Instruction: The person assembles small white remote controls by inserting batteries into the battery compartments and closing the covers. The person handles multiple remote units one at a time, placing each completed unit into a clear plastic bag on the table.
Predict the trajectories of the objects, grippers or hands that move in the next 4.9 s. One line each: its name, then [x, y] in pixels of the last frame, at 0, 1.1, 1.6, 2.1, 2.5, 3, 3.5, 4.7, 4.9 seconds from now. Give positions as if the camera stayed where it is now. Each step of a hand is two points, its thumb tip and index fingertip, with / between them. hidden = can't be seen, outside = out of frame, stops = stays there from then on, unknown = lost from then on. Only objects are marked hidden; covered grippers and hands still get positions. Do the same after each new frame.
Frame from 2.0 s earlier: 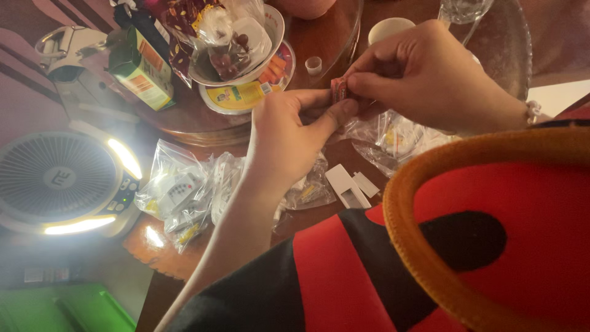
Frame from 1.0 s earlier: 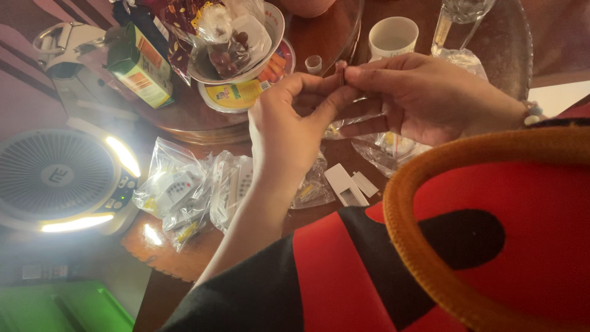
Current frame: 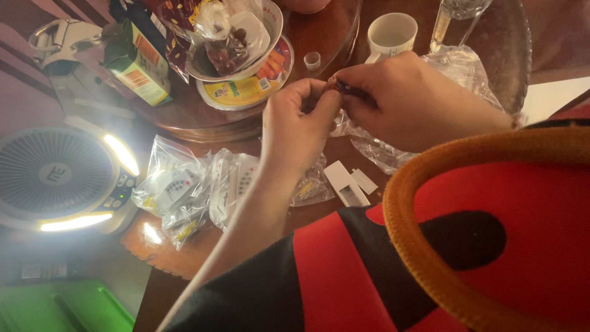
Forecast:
pair of small red and blue batteries in shrink wrap: [345, 89] [355, 103] [352, 111] [349, 125] [353, 135] [355, 135] [348, 122] [350, 110] [355, 103]
left hand: [334, 94]/[335, 101] [348, 105]/[355, 83] [348, 100]/[344, 93] [347, 139]/[342, 127] [351, 142]/[348, 133] [355, 143]/[345, 136] [342, 135]/[336, 120] [349, 122]/[344, 114] [344, 124]/[331, 122]
right hand: [347, 101]/[334, 83] [356, 91]/[349, 120] [360, 94]/[353, 125] [349, 123]/[346, 144] [351, 126]/[356, 154] [356, 127]/[355, 155] [357, 105]/[349, 124] [358, 108]/[361, 110] [357, 104]/[349, 115]

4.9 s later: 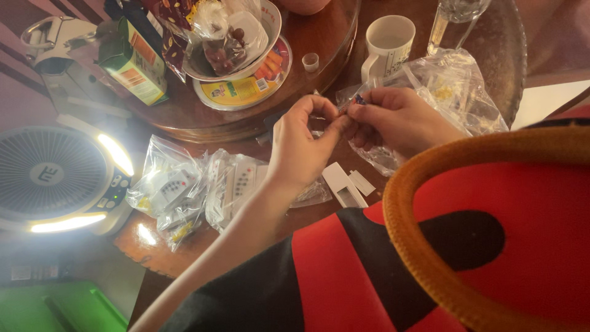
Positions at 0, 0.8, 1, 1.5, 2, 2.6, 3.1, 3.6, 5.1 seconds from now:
pair of small red and blue batteries in shrink wrap: [353, 104] [342, 90] [336, 99] [339, 84] [345, 75] [328, 91] [339, 89] [334, 95] [337, 89]
left hand: [342, 124]/[329, 123] [333, 97]/[329, 84] [337, 99]/[330, 79] [347, 101]/[335, 79] [348, 98]/[346, 69] [331, 104]/[331, 83] [342, 105]/[340, 77] [319, 91]/[326, 82] [350, 109]/[335, 67]
right hand: [356, 105]/[347, 116] [352, 105]/[347, 91] [352, 106]/[340, 100] [352, 82]/[351, 75] [348, 89]/[348, 82] [343, 93]/[342, 94] [350, 94]/[357, 85] [347, 95]/[320, 77] [347, 77]/[349, 82]

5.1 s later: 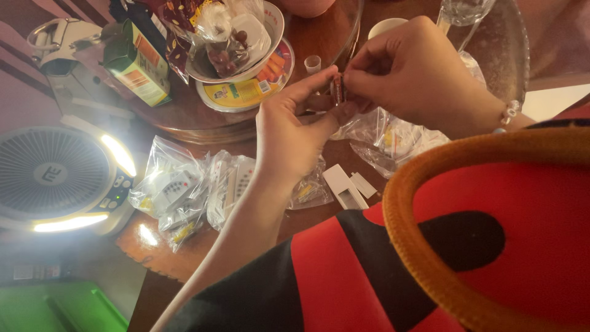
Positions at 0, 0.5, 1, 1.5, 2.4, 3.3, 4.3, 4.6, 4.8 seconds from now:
pair of small red and blue batteries in shrink wrap: [338, 89] [335, 81] [343, 84] [345, 90] [354, 94] [344, 82] [337, 91] [338, 95] [341, 99]
left hand: [351, 109]/[336, 66] [345, 98]/[334, 66] [346, 103]/[337, 73] [351, 108]/[348, 80] [348, 111]/[354, 87] [352, 104]/[340, 54] [351, 109]/[340, 80] [349, 109]/[345, 92] [350, 117]/[349, 97]
right hand: [349, 77]/[351, 82] [346, 67]/[343, 69] [350, 74]/[345, 70] [348, 75]/[354, 80] [361, 68]/[361, 77] [354, 79]/[364, 71] [345, 87]/[340, 75] [349, 93]/[338, 88] [348, 96]/[346, 95]

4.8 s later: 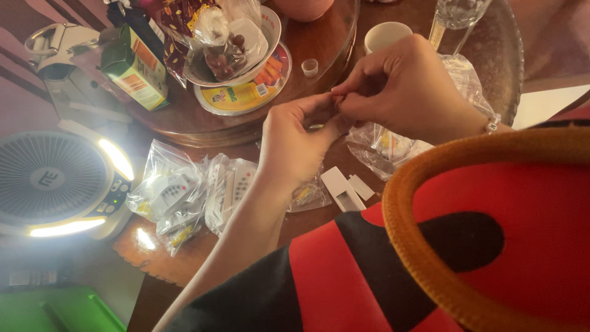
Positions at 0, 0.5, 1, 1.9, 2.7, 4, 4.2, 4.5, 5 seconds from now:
pair of small red and blue batteries in shrink wrap: [338, 102] [338, 94] [340, 103] [337, 73] [340, 93] [342, 168] [337, 166] [340, 171] [342, 142]
left hand: [347, 120]/[346, 100] [342, 105]/[345, 92] [349, 116]/[343, 97] [327, 81]/[320, 77] [336, 99]/[340, 102] [334, 165]/[333, 173] [351, 177]/[348, 179] [357, 173]/[345, 174] [347, 152]/[332, 138]
right hand: [345, 100]/[343, 98] [359, 77]/[351, 78] [352, 99]/[356, 91] [337, 89]/[326, 67] [346, 114]/[333, 89] [339, 163]/[320, 156] [340, 167]/[331, 168] [347, 159]/[339, 165] [357, 132]/[350, 131]

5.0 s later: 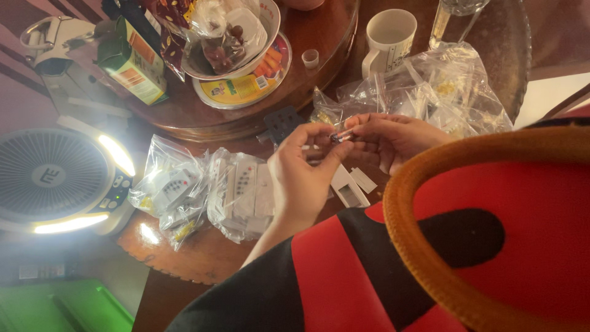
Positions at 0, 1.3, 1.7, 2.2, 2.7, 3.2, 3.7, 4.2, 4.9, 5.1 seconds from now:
pair of small red and blue batteries in shrink wrap: [343, 136] [344, 140] [351, 138] [341, 129] [346, 142] [343, 130] [338, 127] [341, 122] [321, 108] [323, 105]
left hand: [348, 146]/[332, 133] [349, 152]/[349, 132] [356, 150]/[357, 128] [360, 140]/[348, 127] [354, 152]/[349, 140] [360, 136]/[351, 126] [357, 138]/[336, 123] [351, 143]/[343, 121] [325, 117]/[315, 101] [323, 108]/[310, 98]
right hand: [358, 125]/[351, 125] [350, 143]/[355, 141] [368, 111]/[372, 114] [354, 126]/[344, 121] [356, 142]/[352, 134] [354, 121]/[354, 122] [350, 122]/[347, 119] [348, 128]/[356, 125] [363, 77]/[356, 87] [346, 110]/[334, 97]

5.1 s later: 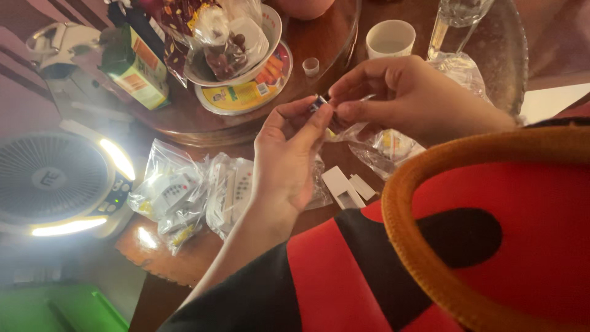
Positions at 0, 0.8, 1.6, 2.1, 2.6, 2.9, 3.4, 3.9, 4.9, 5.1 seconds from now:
pair of small red and blue batteries in shrink wrap: [323, 108] [326, 104] [335, 108] [336, 132] [331, 137] [332, 134] [339, 120] [337, 118] [337, 109] [340, 110]
left hand: [323, 110]/[311, 100] [324, 108]/[318, 86] [333, 120]/[337, 97] [334, 130]/[342, 133] [325, 138]/[330, 129] [329, 133]/[331, 124] [314, 141]/[312, 127] [335, 120]/[332, 120] [325, 108]/[332, 115] [333, 109]/[341, 120]
right hand: [346, 112]/[334, 100] [347, 106]/[337, 113] [350, 117]/[353, 111] [339, 149]/[349, 139] [334, 139]/[340, 133] [343, 145]/[339, 131] [347, 120]/[342, 119] [345, 121]/[344, 107] [343, 98]/[341, 103] [340, 115]/[345, 110]

